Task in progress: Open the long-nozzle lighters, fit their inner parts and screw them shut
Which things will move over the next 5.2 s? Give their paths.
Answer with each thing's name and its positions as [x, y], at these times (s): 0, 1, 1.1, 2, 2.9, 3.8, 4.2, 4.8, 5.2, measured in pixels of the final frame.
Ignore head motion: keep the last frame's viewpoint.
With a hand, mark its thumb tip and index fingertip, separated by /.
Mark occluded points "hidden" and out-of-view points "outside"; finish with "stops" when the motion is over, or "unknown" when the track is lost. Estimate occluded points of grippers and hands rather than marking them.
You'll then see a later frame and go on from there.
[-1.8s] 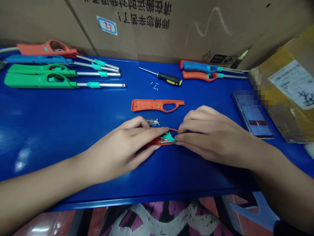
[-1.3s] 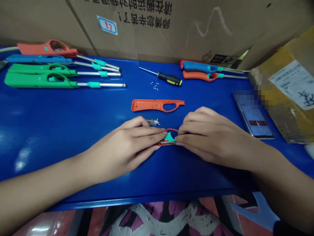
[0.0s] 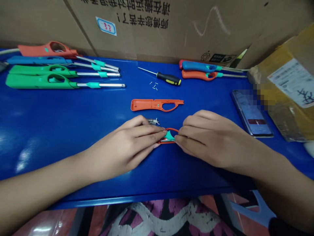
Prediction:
clear lighter fuel tank: [149, 121] [149, 121] [149, 121] [149, 121] hidden [142, 122] stops
left hand: [158, 147]/[173, 135] [158, 149]/[170, 136] [157, 148]/[170, 135] [156, 144]/[171, 134] [156, 140]/[160, 132] [143, 123]/[144, 120] [145, 123]/[143, 122] [146, 124]/[148, 122] [144, 124]/[148, 122]
right hand: [181, 142]/[180, 144] [180, 132]/[188, 135] [185, 133]/[194, 135] [189, 135]/[194, 130] [174, 131]/[175, 132] [169, 136]/[167, 138] [168, 134]/[164, 137] [169, 137]/[166, 138] [170, 135]/[168, 138]

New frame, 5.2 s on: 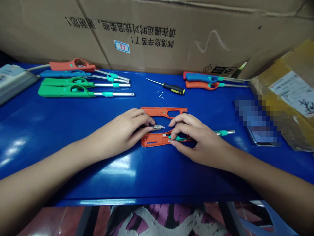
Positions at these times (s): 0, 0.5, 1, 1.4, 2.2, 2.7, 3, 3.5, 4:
clear lighter fuel tank: [152, 128] [150, 130] [152, 130] [152, 131] [152, 127] [156, 134] [153, 140] [153, 142] [152, 139]
left hand: [152, 129]/[155, 127] [155, 131]/[156, 128] [153, 131]/[151, 128] [155, 131]/[153, 129] [154, 128]/[152, 127] [156, 137]/[164, 132] [155, 143]/[160, 141] [158, 145]/[163, 142] [159, 142]/[163, 140]
right hand: [175, 140]/[174, 143] [176, 140]/[176, 143] [188, 144]/[184, 140] [191, 137]/[193, 140] [179, 138]/[187, 139] [179, 138]/[175, 135] [175, 144]/[171, 144] [174, 142]/[172, 144] [175, 141]/[174, 144]

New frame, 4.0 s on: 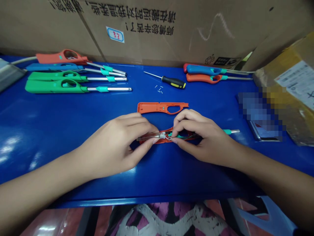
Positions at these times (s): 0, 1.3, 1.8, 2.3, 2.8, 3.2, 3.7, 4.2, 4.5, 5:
clear lighter fuel tank: [151, 136] [153, 139] [153, 141] [154, 141] [155, 141] [156, 142] [156, 143] [155, 142] stops
left hand: [159, 140]/[162, 138] [160, 144]/[163, 140] [159, 145]/[163, 141] [160, 146]/[164, 142] [162, 147]/[167, 142] [163, 147]/[170, 143] [164, 147]/[171, 143] [162, 147]/[167, 141] [163, 145]/[168, 140] [163, 145]/[168, 139]

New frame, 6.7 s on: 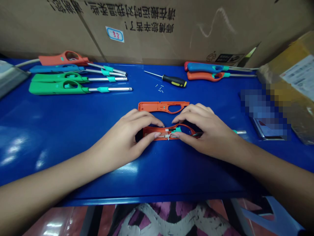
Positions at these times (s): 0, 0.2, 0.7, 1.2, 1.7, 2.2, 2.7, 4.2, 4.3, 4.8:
orange lighter body with green trigger and metal nozzle: [178, 132] [178, 132] [176, 133] [173, 131] [172, 131] [171, 132] [172, 129] [173, 128] [173, 128] [174, 132]
orange lighter shell cover: [163, 107] [163, 107] [163, 107] [163, 107] [163, 107] [163, 107] [163, 107] [166, 109] [167, 109] [162, 124]
clear lighter fuel tank: [156, 135] [155, 133] [151, 134] [147, 133] [147, 131] [145, 131] [147, 130] [147, 133] [147, 133] hidden
left hand: [159, 134]/[164, 128] [160, 133]/[164, 127] [162, 134]/[165, 128] [161, 133]/[162, 129] [162, 133]/[162, 127] [159, 129]/[164, 125] [158, 133]/[162, 127] [144, 113]/[146, 104] [148, 118]/[152, 108] [154, 133]/[158, 123]
right hand: [176, 133]/[174, 127] [175, 133]/[173, 128] [183, 130]/[179, 123] [194, 133]/[199, 131] [185, 132]/[191, 133] [181, 134]/[186, 131] [190, 132]/[194, 132] [193, 110]/[188, 112] [197, 108]/[189, 111] [196, 126]/[189, 126]

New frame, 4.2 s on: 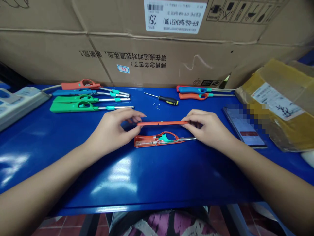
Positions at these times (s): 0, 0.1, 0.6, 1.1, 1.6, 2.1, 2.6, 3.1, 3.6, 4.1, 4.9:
orange lighter body with green trigger and metal nozzle: [168, 139] [168, 139] [168, 142] [169, 142] [169, 142] [169, 143] [170, 134] [172, 134] [179, 137] [177, 138] [176, 139]
orange lighter shell cover: [162, 123] [162, 123] [159, 136] [159, 139] [159, 140] [159, 140] [160, 131] [163, 132] [166, 136] stops
left hand: [145, 126]/[146, 119] [148, 130]/[150, 123] [152, 142]/[155, 135] [152, 145]/[156, 138] [152, 145]/[156, 140] [153, 147]/[156, 139] [152, 140]/[156, 133] [153, 141]/[153, 135] [154, 144]/[158, 135] [156, 147]/[162, 138] [159, 145]/[163, 134]
right hand: [184, 124]/[180, 125] [186, 122]/[180, 124] [186, 136]/[181, 137] [186, 145]/[188, 146] [185, 144]/[187, 145] [183, 145]/[187, 148] [180, 135]/[180, 132] [181, 133]/[183, 132] [176, 140]/[176, 134] [172, 141]/[171, 137] [174, 141]/[167, 134]

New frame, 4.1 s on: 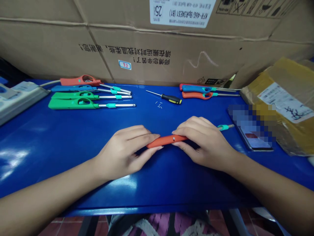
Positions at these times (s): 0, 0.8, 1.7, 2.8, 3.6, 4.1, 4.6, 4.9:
orange lighter body with green trigger and metal nozzle: [181, 139] [179, 140] [179, 144] [173, 128] [175, 136] [183, 137] stops
orange lighter shell cover: [169, 138] [167, 137] [167, 141] [163, 126] [164, 137] [172, 139] stops
black and yellow screwdriver: [166, 97] [166, 97] [166, 97] [166, 97] [166, 97] [166, 97] [174, 90] [189, 95]
left hand: [159, 148]/[165, 139] [162, 147]/[166, 135] [162, 149]/[164, 138] [150, 118]/[150, 120] [155, 134]/[155, 135] [161, 143]/[162, 132] [153, 111]/[156, 107] [155, 107]/[158, 104]
right hand: [175, 143]/[174, 138] [177, 143]/[170, 134] [176, 147]/[171, 139] [185, 131]/[186, 132] [183, 133]/[183, 135] [184, 112]/[184, 102] [176, 101]/[177, 98] [192, 106]/[193, 112]

